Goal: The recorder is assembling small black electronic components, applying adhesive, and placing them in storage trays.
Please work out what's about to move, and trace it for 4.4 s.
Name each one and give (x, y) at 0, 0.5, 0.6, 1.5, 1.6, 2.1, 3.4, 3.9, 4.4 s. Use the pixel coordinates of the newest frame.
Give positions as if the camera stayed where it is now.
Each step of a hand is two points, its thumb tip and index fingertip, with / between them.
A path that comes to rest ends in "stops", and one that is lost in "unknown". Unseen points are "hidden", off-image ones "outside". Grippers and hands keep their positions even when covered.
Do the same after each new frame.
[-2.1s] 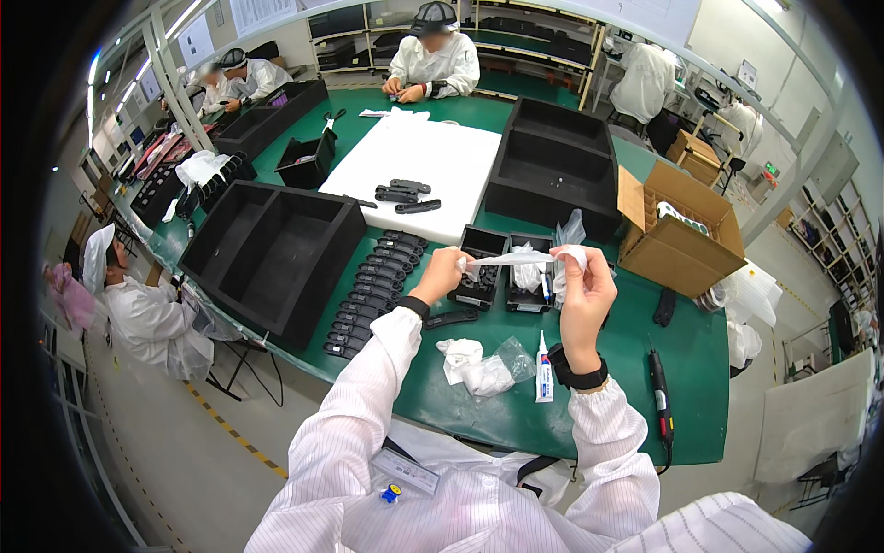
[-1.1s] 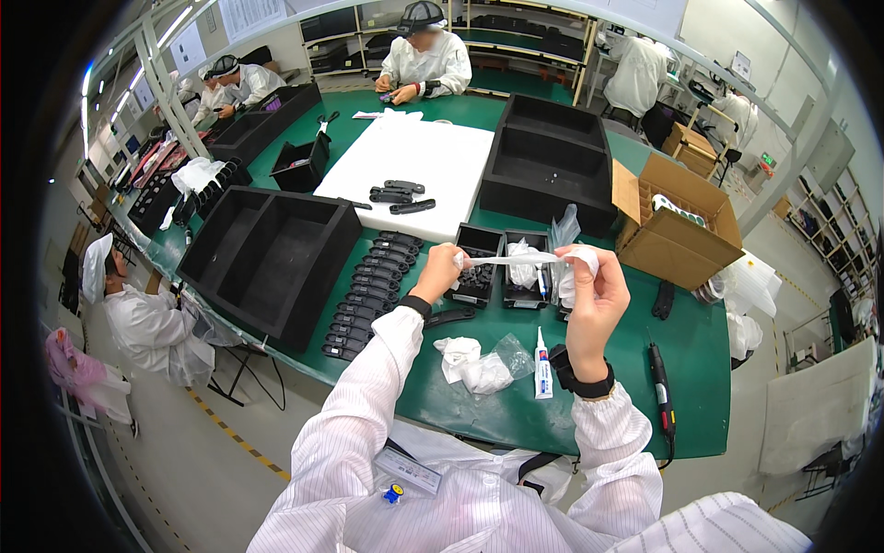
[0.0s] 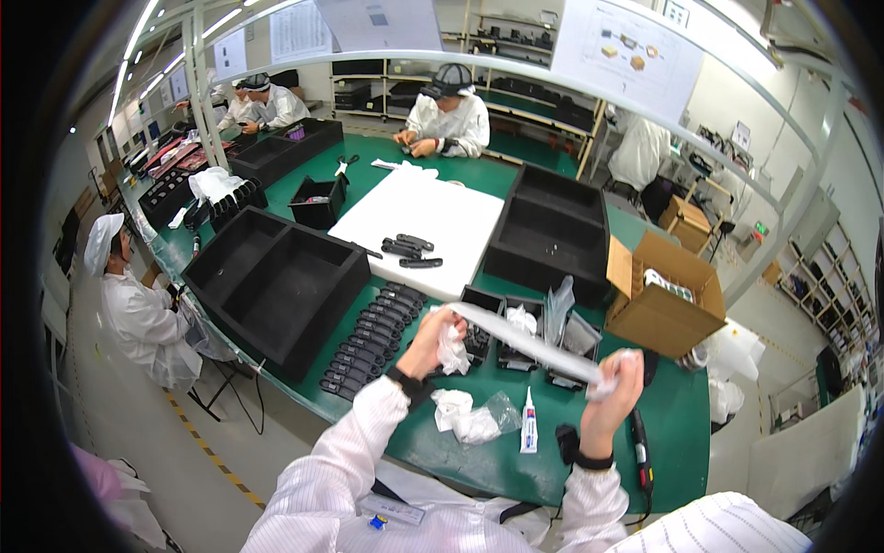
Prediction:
white wrapping strip: (525, 341) (479, 389) (469, 386) hidden hidden hidden (713, 515) (746, 457) (724, 451)
left hand: (453, 318)/(456, 319) (398, 331)/(401, 344) (402, 336)/(421, 343) (468, 416)/(497, 411) (463, 419)/(485, 410) (436, 417)/(458, 422) (527, 482)/(534, 473) (511, 483)/(519, 474) (484, 489)/(462, 490)
right hand: (625, 355)/(619, 369) (572, 400)/(561, 392) (520, 408)/(516, 391) (491, 399)/(493, 379) (466, 411)/(473, 385) (467, 421)/(493, 393) (728, 508)/(720, 508) (753, 458)/(750, 453) (731, 451)/(727, 450)

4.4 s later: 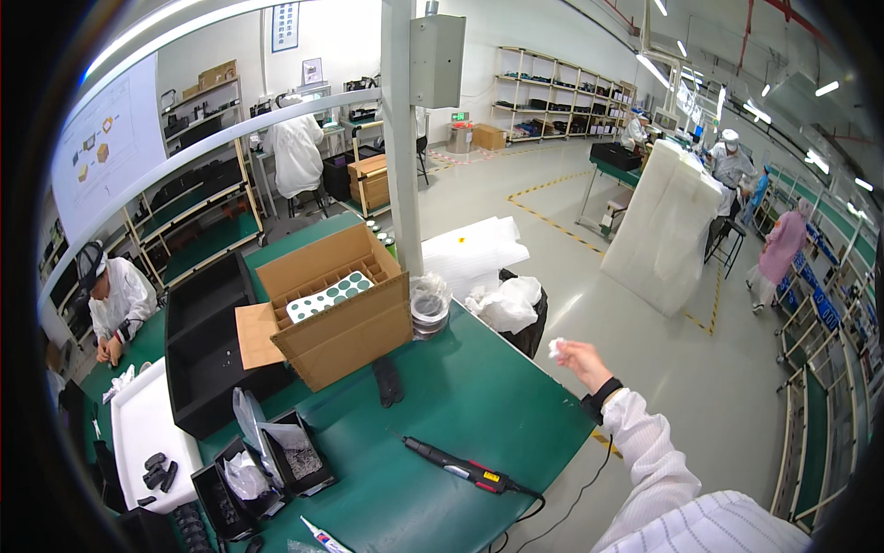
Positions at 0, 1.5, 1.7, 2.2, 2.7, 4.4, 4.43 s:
white glue tube: (325, 538) (325, 538) (325, 538) (325, 538) (325, 538) outside outside
right hand: (563, 343)/(559, 344) (498, 305)/(497, 310) (509, 381)/(494, 366) outside outside outside outside

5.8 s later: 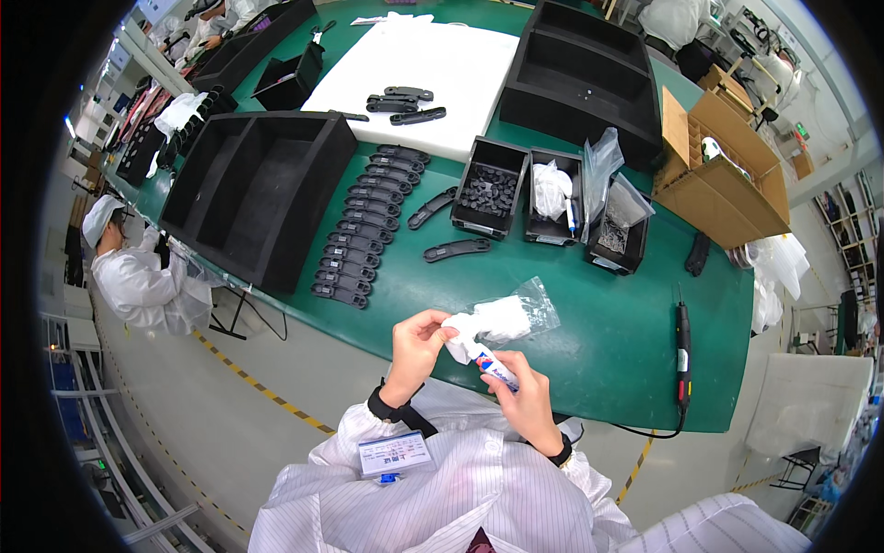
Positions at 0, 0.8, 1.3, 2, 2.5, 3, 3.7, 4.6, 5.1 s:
white glue tube: (493, 366) (595, 306) (601, 314) stops
crumpled white wipe: (461, 335) (430, 297) (470, 271) (461, 275) stops
clear bag of white pads: (514, 315) (514, 315) (512, 318) (531, 321) stops
left hand: (455, 329)/(455, 324) (426, 295)/(423, 281) (463, 284)/(468, 266) (438, 258)/(432, 235) (424, 228)/(413, 216) (421, 228)/(406, 220) (455, 217)/(439, 195) (478, 218)/(470, 194) (453, 292)/(459, 277)
right hand: (485, 378)/(495, 359) (594, 322)/(607, 307) (539, 320)/(552, 314) (561, 331)/(572, 329) (564, 330)/(574, 330) (563, 330)/(573, 330) (611, 310)/(619, 307) (551, 201)/(556, 173) (591, 165)/(586, 156)

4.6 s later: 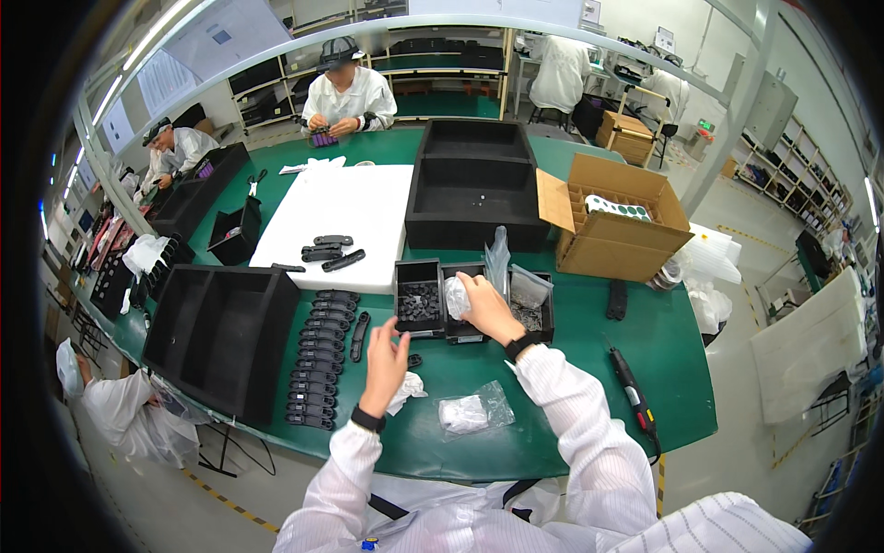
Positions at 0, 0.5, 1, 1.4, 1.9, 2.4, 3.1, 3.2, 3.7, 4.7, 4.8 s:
white glue tube: (505, 383) (481, 383) stops
labelled zip bag of small parts: (457, 296) (471, 289) (490, 281) (458, 394) (406, 409) (421, 422) (422, 422) (423, 421) (424, 421) (436, 419) (436, 420)
small white cloth: hidden hidden (459, 301) (459, 301) (461, 301) (470, 254) (461, 291) stops
left hand: (406, 337)/(395, 318) (401, 402)/(403, 389) (409, 402)/(411, 390) (452, 420)/(422, 376) (420, 430)/(413, 418) (426, 441)/(417, 428) (427, 440)/(418, 426) (428, 440)/(419, 425) (428, 440)/(419, 425) (428, 451)/(412, 422) (422, 451)/(404, 420)
right hand: (464, 306)/(462, 281) (489, 264)/(483, 259) (512, 246)/(505, 234) (446, 363)/(438, 355) (472, 290)/(467, 287) (484, 259)/(482, 249) (467, 312)/(460, 310) (467, 315)/(463, 315) (479, 317)/(482, 320) (460, 404)/(460, 395) (465, 405)/(467, 394)

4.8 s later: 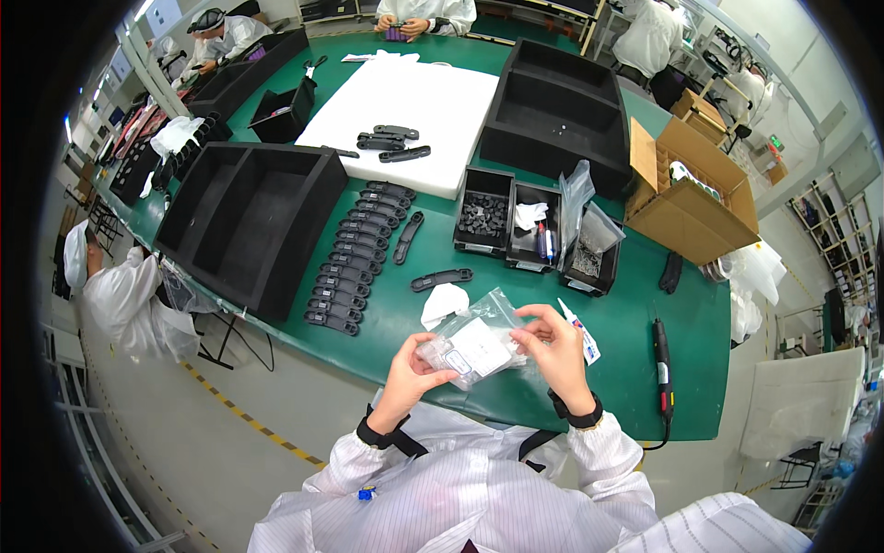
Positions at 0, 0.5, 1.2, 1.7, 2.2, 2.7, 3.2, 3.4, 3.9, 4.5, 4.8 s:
labelled zip bag of small parts: (477, 343) (487, 353) stops
left hand: (454, 374)/(440, 335) (480, 399)/(479, 366) (490, 412)/(485, 370) (491, 407)/(487, 368) (487, 405)/(483, 367) stops
right hand: (515, 334)/(519, 322) (529, 327)/(529, 325) (536, 322)/(537, 315) (541, 323)/(544, 318) (542, 320)/(541, 318) (540, 319)/(537, 317) (539, 320)/(536, 318) stops

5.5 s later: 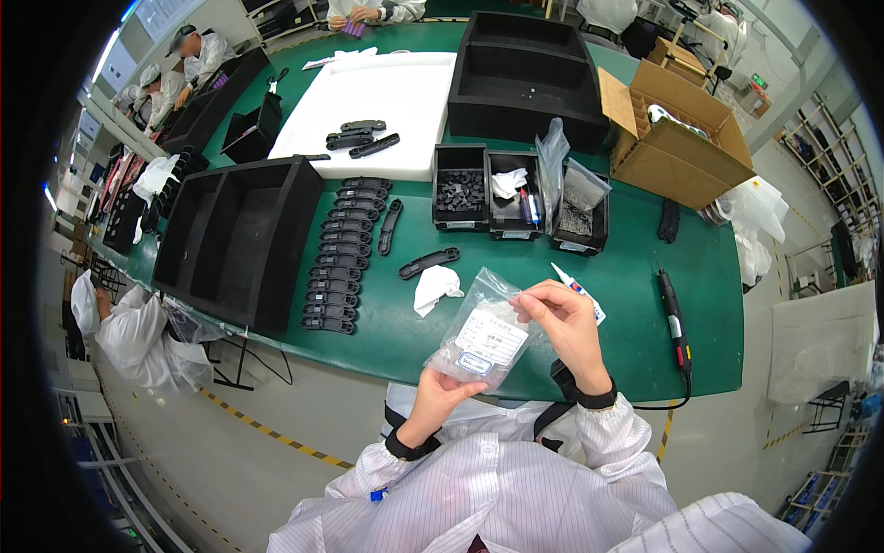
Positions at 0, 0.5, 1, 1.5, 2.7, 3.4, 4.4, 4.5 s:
labelled zip bag of small parts: (486, 335) (487, 332) (479, 311) (461, 344) (473, 370) (469, 357) (462, 336) (462, 336)
left hand: (484, 388)/(472, 349) (481, 384)/(469, 346) (454, 359)/(437, 337) (447, 346)/(456, 342) (460, 360)/(468, 360) (452, 341)/(465, 340) (446, 343)/(447, 347) (446, 343)/(447, 346)
right hand: (523, 300)/(515, 299) (526, 301)/(517, 298) (498, 336)/(497, 327) (480, 347)/(478, 336) (485, 341)/(472, 343) (478, 332)/(474, 350) (489, 343)/(477, 337) (490, 344)/(477, 339)

